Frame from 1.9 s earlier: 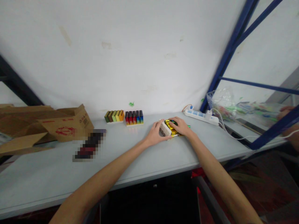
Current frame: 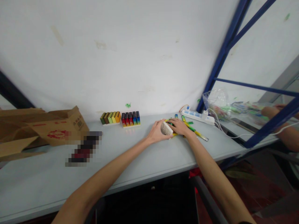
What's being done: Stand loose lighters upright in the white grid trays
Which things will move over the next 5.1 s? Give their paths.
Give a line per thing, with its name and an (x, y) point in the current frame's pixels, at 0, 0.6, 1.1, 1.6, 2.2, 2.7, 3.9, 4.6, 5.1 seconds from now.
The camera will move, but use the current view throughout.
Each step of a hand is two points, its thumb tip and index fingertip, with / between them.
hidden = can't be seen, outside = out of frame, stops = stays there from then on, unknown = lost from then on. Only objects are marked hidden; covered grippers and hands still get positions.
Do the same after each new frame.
white grid tray: (167, 129) (162, 130) (148, 135) (150, 134) (133, 141) (125, 138) (126, 128) stops
white grid tray: (132, 126) (132, 126) (132, 126) (132, 126) (132, 126) (132, 126) (153, 130) (163, 128) (160, 128)
bunch of red, magenta and blue lighters: (131, 119) (131, 119) (131, 119) (131, 119) (131, 119) (130, 120) (157, 125) (168, 125) (166, 127)
left hand: (172, 137)/(167, 120) (168, 138)/(163, 121) (155, 142)/(148, 130) (156, 141)/(150, 130) (127, 149)/(127, 144) (118, 144)/(120, 141) (151, 137)/(143, 119) (169, 135)/(160, 117) (166, 136)/(160, 119)
right hand: (168, 125)/(166, 122) (164, 127)/(161, 122) (162, 126)/(161, 122) (161, 125)/(161, 127) (170, 120)/(169, 120) (119, 124)/(120, 114) (147, 117)/(154, 119) (163, 114)/(166, 120) (162, 117)/(165, 121)

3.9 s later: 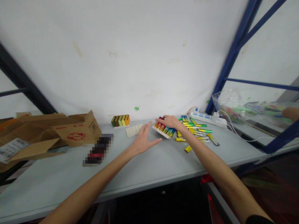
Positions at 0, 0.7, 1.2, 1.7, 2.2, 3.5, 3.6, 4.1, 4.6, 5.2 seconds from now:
white grid tray: (162, 132) (171, 131) (169, 131) (168, 132) (166, 132) (162, 134) (163, 133) (160, 134) (159, 134) (154, 135)
bunch of red, magenta and blue lighters: (165, 127) (176, 128) (175, 129) (174, 130) (175, 130) (171, 132) (174, 133) (174, 132) (177, 131) (179, 132)
left hand: (160, 139)/(151, 122) (178, 138)/(168, 119) (175, 139)/(168, 121) (174, 140)/(168, 121) (173, 140)/(166, 121) (169, 142)/(162, 122) (170, 142)/(162, 122) (167, 142)/(160, 123) (165, 142)/(158, 123) (161, 144)/(154, 124)
right hand: (155, 119)/(162, 121) (171, 116)/(174, 122) (170, 119)/(173, 123) (168, 120)/(166, 119) (172, 121)/(169, 124) (169, 125)/(164, 123) (165, 127)/(161, 125) (168, 128)/(163, 125) (164, 132)/(160, 130) (163, 134)/(158, 131)

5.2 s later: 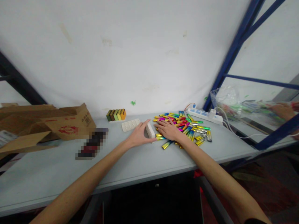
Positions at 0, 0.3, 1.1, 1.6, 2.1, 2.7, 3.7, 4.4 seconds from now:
white grid tray: (131, 125) (131, 125) (131, 125) (132, 132) (138, 134) (134, 137) (138, 135) hidden
white grid tray: (150, 131) (138, 135) (134, 147) (124, 141) (135, 131) (127, 124) (137, 132) (141, 132)
left hand: (156, 140)/(150, 120) (146, 143)/(140, 128) (130, 156)/(134, 146) (127, 144)/(128, 136) (136, 136)/(136, 131) (128, 128)/(126, 123) (134, 141)/(134, 130) (138, 139)/(137, 128)
right hand: (159, 130)/(154, 126) (159, 128)/(154, 125) (143, 129)/(140, 123) (140, 131)/(138, 126) (154, 119)/(151, 118) (140, 144)/(134, 132) (147, 133)/(142, 121) (166, 135)/(165, 134)

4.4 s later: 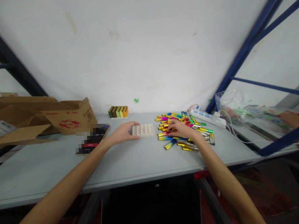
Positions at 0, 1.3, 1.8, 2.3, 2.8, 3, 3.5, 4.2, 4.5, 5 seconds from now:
red and gold lighter: (171, 131) (163, 120) (162, 121) (161, 122) (160, 123) (158, 124) (157, 125) (157, 126) (153, 122) (140, 122)
left hand: (140, 137)/(140, 126) (146, 141)/(144, 125) (145, 142)/(141, 126) stops
right hand: (168, 135)/(167, 134) (157, 116)/(162, 124) (155, 120)/(161, 126) (157, 122)/(161, 127) (155, 123)/(158, 128) (154, 124)/(156, 129) (152, 123)/(156, 129) (152, 125)/(155, 130) (151, 124)/(149, 121) (140, 122)/(139, 121)

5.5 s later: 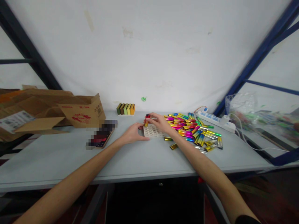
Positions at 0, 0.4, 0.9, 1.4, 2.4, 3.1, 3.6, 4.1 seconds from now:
magenta and gold lighter: hidden hidden hidden (183, 122) (169, 121) (159, 120) (147, 122) (144, 123)
right hand: (147, 120)/(145, 119) (146, 125)/(145, 122) (188, 132)/(186, 132) (181, 125)/(181, 123) (163, 119)/(168, 126) (156, 122)/(155, 121) (146, 121)/(146, 121) (146, 125)/(150, 124)

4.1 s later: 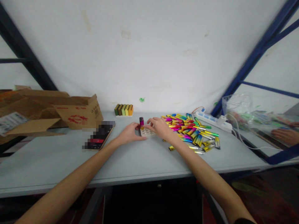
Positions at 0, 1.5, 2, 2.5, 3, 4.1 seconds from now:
magenta and gold lighter: hidden (159, 120) (160, 124) (162, 125) hidden (145, 127)
right hand: (145, 125)/(148, 124) (156, 120)/(157, 124) (159, 119)/(162, 129) (161, 119)/(163, 128) unknown

